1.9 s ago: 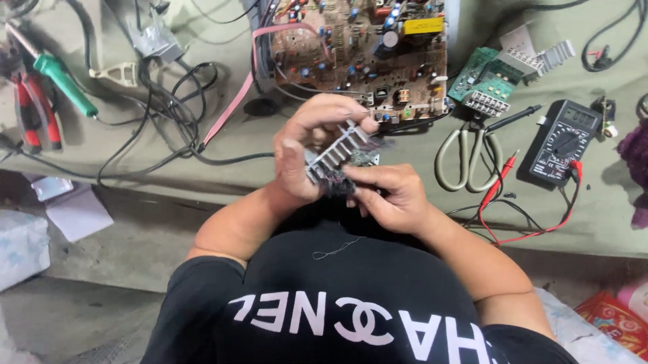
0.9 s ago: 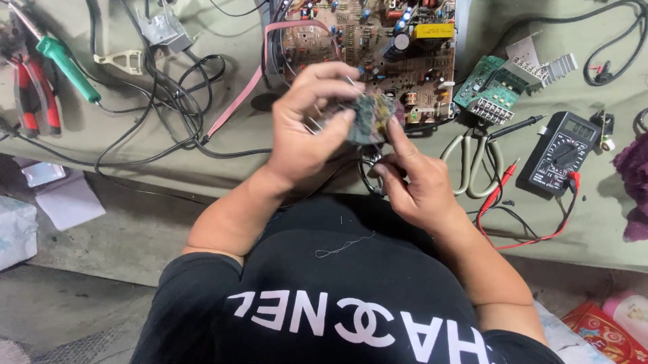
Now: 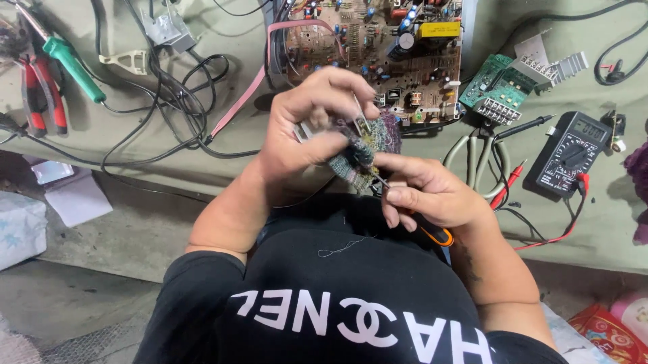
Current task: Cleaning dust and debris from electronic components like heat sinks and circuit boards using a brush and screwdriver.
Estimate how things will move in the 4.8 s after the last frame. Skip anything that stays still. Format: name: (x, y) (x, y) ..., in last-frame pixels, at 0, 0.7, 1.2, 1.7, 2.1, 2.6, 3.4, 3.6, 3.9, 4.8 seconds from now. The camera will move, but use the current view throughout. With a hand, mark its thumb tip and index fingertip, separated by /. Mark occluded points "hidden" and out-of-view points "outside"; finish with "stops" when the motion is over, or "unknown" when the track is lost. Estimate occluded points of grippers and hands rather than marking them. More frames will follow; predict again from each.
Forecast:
large finned aluminum heat sink: (332, 123) (336, 116) (350, 133) (358, 146) (363, 145) (342, 83) (365, 109) (369, 110) (370, 111) (390, 146)
frayed dark multicolored rag: (364, 150) (401, 156) (363, 152) (360, 171) (364, 156) (413, 108) (419, 79) (411, 80) (457, 73) (399, 125)
orange and black screwdriver: (407, 204) hidden hidden hidden hidden (438, 174) (462, 143) (467, 136) (477, 123) (477, 123)
left hand: (349, 139)/(356, 118) (297, 86)/(361, 76) (329, 125)/(368, 99) (329, 136)/(372, 110) (339, 162)/(365, 122) (323, 94)/(345, 38) (382, 141)/(376, 79) (383, 143)/(381, 74) (381, 144)/(372, 82) (403, 167)/(408, 89)
right hand: (394, 197)/(373, 159) (413, 218)/(386, 196) (363, 185)/(350, 164) (360, 197)/(351, 181) (357, 187)/(343, 166) (438, 140)/(453, 106) (419, 112)/(447, 75) (424, 104)/(432, 76) (483, 76)/(485, 50) (403, 131)/(409, 107)

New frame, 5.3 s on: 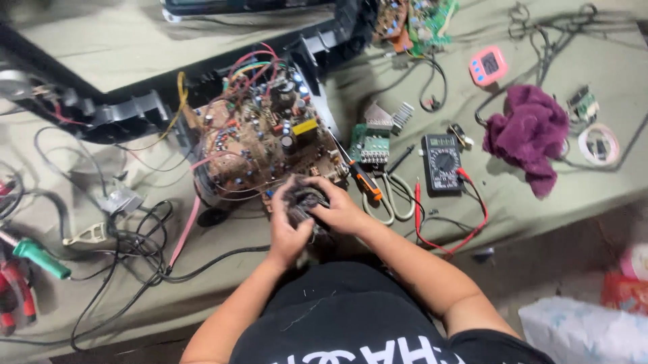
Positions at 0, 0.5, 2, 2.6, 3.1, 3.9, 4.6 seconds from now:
large finned aluminum heat sink: (297, 210) (298, 216) (247, 129) hidden hidden hidden (247, 140)
frayed dark multicolored rag: (306, 199) (302, 197) (280, 97) (250, 139) (250, 132) (246, 126) (259, 120)
left hand: (308, 219)/(288, 181) (313, 222)/(285, 190) (235, 116)/(242, 113) (233, 129)/(238, 125) (237, 131)/(242, 131) (235, 135)/(237, 135) (222, 128)/(243, 124)
right hand: (309, 204)/(303, 179) (306, 197)/(302, 191) (285, 97)/(281, 97) (261, 137)/(253, 120) (263, 139)/(257, 123) (265, 143)/(255, 123) (255, 124)/(260, 124)

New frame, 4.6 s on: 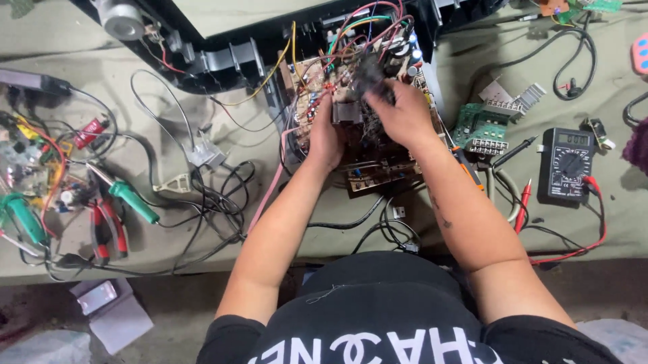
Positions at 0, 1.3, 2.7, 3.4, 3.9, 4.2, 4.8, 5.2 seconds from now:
large finned aluminum heat sink: (347, 109) (345, 116) (350, 109) hidden hidden hidden (363, 124) (373, 173)
frayed dark multicolored rag: (373, 89) (394, 83) (370, 118) (377, 116) (375, 107) (378, 116) (444, 133) (444, 133)
left hand: (325, 92)/(343, 89) (320, 93)/(322, 91) (342, 86)/(361, 104) (356, 89)/(368, 104) (350, 89)/(359, 90) (352, 92)/(356, 88) (362, 103)/(373, 100) (373, 151)/(389, 149)
right hand: (369, 94)/(370, 93) (397, 89)/(406, 59) (361, 108)/(363, 101) (371, 109)/(363, 100) (368, 110)/(360, 99) (370, 113)/(364, 102) (463, 125)/(462, 116) (446, 156)/(464, 142)

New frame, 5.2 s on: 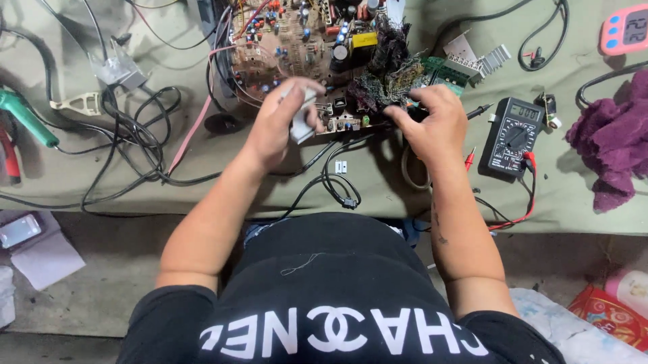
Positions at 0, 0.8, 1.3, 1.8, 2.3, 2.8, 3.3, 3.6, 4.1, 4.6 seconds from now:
large finned aluminum heat sink: (302, 113) (308, 141) (291, 138) (261, 130) (275, 140) hidden hidden hidden hidden (257, 157)
frayed dark multicolored rag: (387, 73) (298, 102) (302, 108) (265, 99) (279, 109) (246, 104) (240, 87) (264, 106) (245, 99) (278, 121)
orange and black screwdriver: (413, 107) (413, 107) (403, 114) (452, 102) (383, 156) (353, 161) (348, 164) (348, 167) (341, 164) (346, 169)
left hand: (300, 85)/(325, 89) (297, 122)/(312, 117) (298, 118)/(297, 108) (263, 105)/(261, 91) (235, 99)/(248, 87) (270, 120)/(256, 105) (275, 110)/(256, 94) (267, 116)/(266, 106) (260, 113)/(246, 94) (277, 155)/(285, 128)
right hand: (389, 109)/(409, 95) (327, 132)/(309, 85) (408, 114)/(406, 108) (472, 132)/(482, 112) (409, 180)/(422, 163) (367, 193)/(376, 172) (361, 199)/(360, 182) (365, 205)/(364, 184) (353, 206)/(343, 160) (347, 174)/(327, 152)

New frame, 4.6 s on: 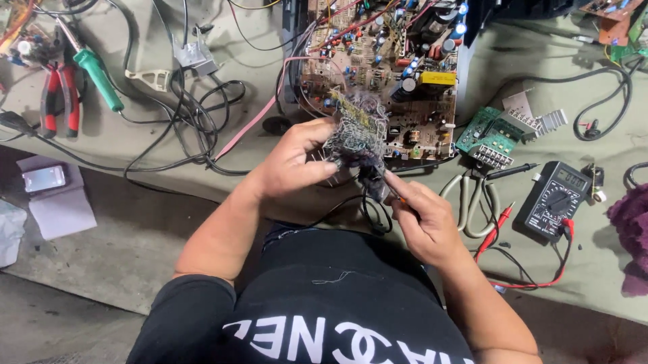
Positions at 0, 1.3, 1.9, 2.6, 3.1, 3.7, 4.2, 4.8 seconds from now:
large finned aluminum heat sink: (324, 165) (328, 171) (318, 170) (335, 163) (364, 183) (360, 165) (355, 146) (355, 136)
frayed dark multicolored rag: (357, 136) (358, 138) (353, 132) (355, 142) (376, 147) (371, 146) (409, 135) (406, 166)
orange and black screwdriver: (397, 194) (388, 192) (383, 190) (438, 191) stops
left hand: (345, 168)/(356, 144) (336, 151)/(362, 113) (320, 142)/(333, 109) (340, 132)/(357, 132) (358, 162)/(366, 132) (376, 168)/(372, 133) (371, 151)/(371, 129) (362, 144)/(362, 127)
right hand: (398, 200)/(386, 175) (389, 202)/(380, 179) (387, 202)/(379, 179) (400, 178)/(422, 137) (376, 160)/(378, 139) (395, 142)/(384, 138) (432, 158)/(435, 135) (434, 162)/(430, 151)

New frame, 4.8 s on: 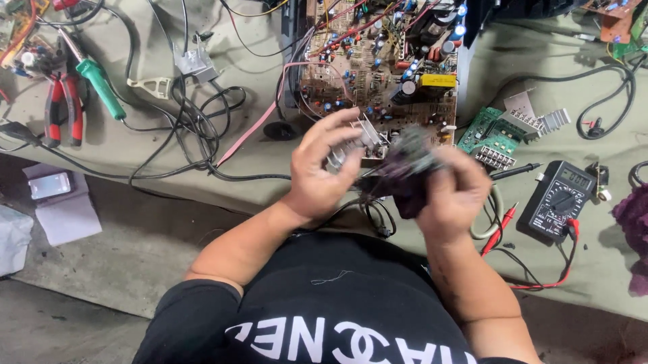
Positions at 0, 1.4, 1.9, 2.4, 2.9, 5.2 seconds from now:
large finned aluminum heat sink: (354, 142) (336, 170) (375, 142) (385, 163) (365, 158) (205, 30)
frayed dark multicolored rag: (407, 170) (366, 171) (396, 148) (424, 145) (428, 150) (415, 167)
left hand: (361, 149)/(361, 132) (358, 157)/(357, 155) (391, 182)/(368, 118) (400, 194)/(388, 129) (374, 188)/(363, 129) unknown
right hand: (435, 165)/(431, 154) (367, 183)/(379, 163) (401, 154)/(406, 151) (430, 144)/(421, 139) (454, 137)/(456, 138) (574, 144)/(589, 107)

